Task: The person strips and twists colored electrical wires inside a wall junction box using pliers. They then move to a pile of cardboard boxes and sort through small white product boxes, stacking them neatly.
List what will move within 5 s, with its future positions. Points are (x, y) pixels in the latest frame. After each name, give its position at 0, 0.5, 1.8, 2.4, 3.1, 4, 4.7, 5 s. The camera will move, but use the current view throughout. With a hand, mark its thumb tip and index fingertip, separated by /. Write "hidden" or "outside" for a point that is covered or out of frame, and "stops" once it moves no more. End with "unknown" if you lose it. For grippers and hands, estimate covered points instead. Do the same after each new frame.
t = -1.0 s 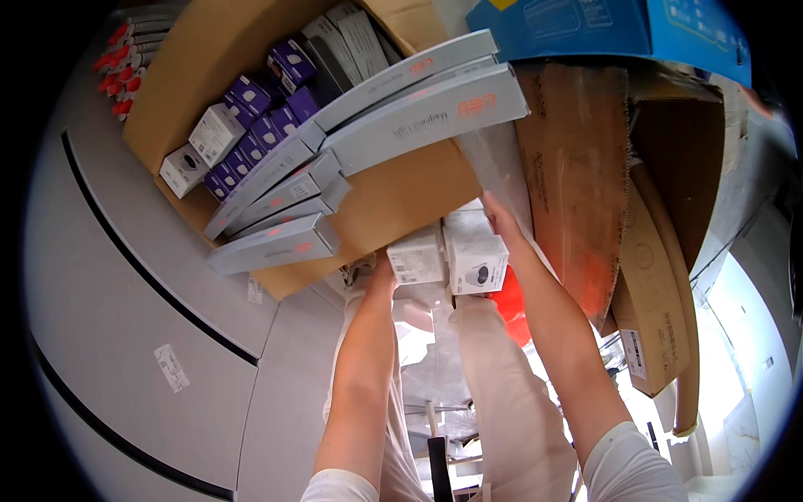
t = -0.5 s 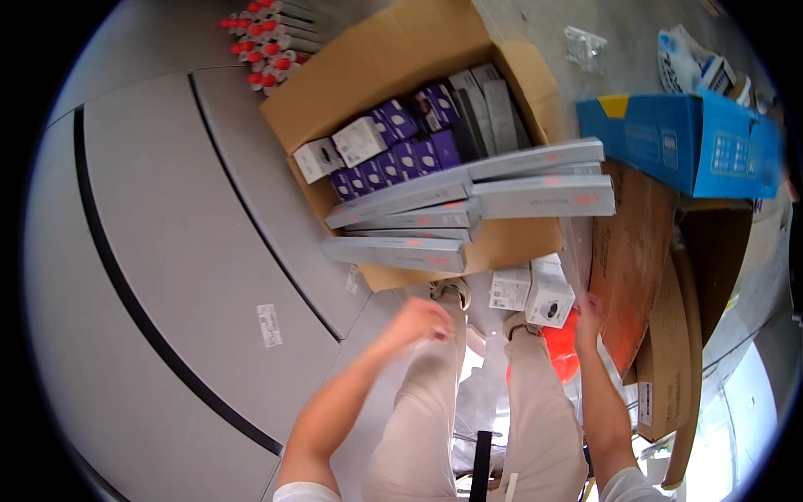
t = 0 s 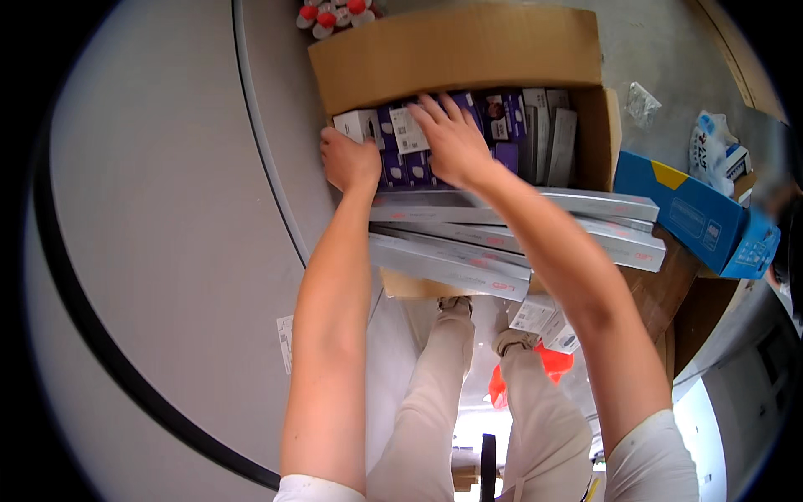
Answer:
small white product box: (356, 128) (368, 135) (561, 352) (558, 347) (553, 348) (551, 350) (561, 351) (571, 349)
small white product box: (410, 128) (490, 165) (534, 321) stops
left hand: (362, 141)/(338, 144) (371, 162)/(367, 114) (526, 371)/(560, 345) (537, 373)/(562, 340) (537, 375)/(559, 343) (533, 374)/(558, 345) (537, 371)/(569, 344) (551, 368)/(578, 339)
right hand: (434, 143)/(414, 105) (495, 206)/(522, 127) (574, 359)/(581, 343) (557, 268)/(548, 273) (557, 278)/(538, 286) (552, 289)/(544, 290) (592, 326)/(572, 318) (587, 342)/(576, 327)

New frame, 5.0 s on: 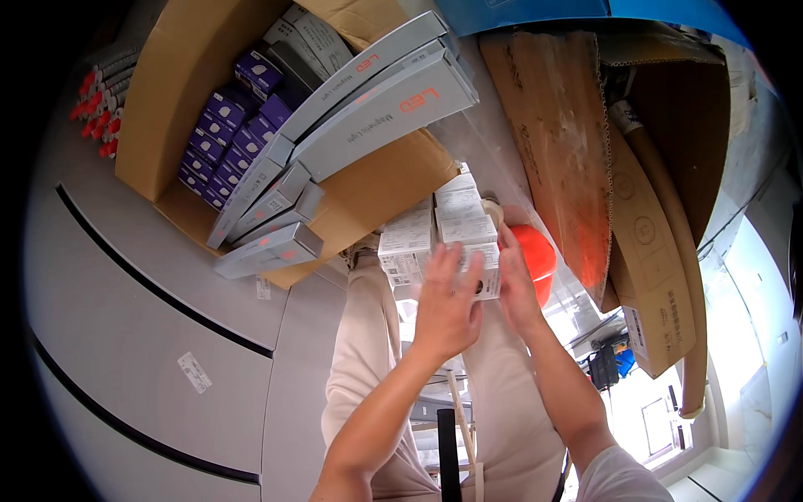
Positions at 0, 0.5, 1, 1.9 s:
small white product box: (472, 272) (473, 271) (477, 270) (488, 262)
left hand: (472, 300)/(477, 255) (375, 201)/(382, 188) (391, 193)/(398, 187) (401, 220)/(406, 208)
right hand: (504, 251)/(503, 227) (463, 277)/(493, 224) (470, 277)/(499, 223) (480, 282)/(515, 227)

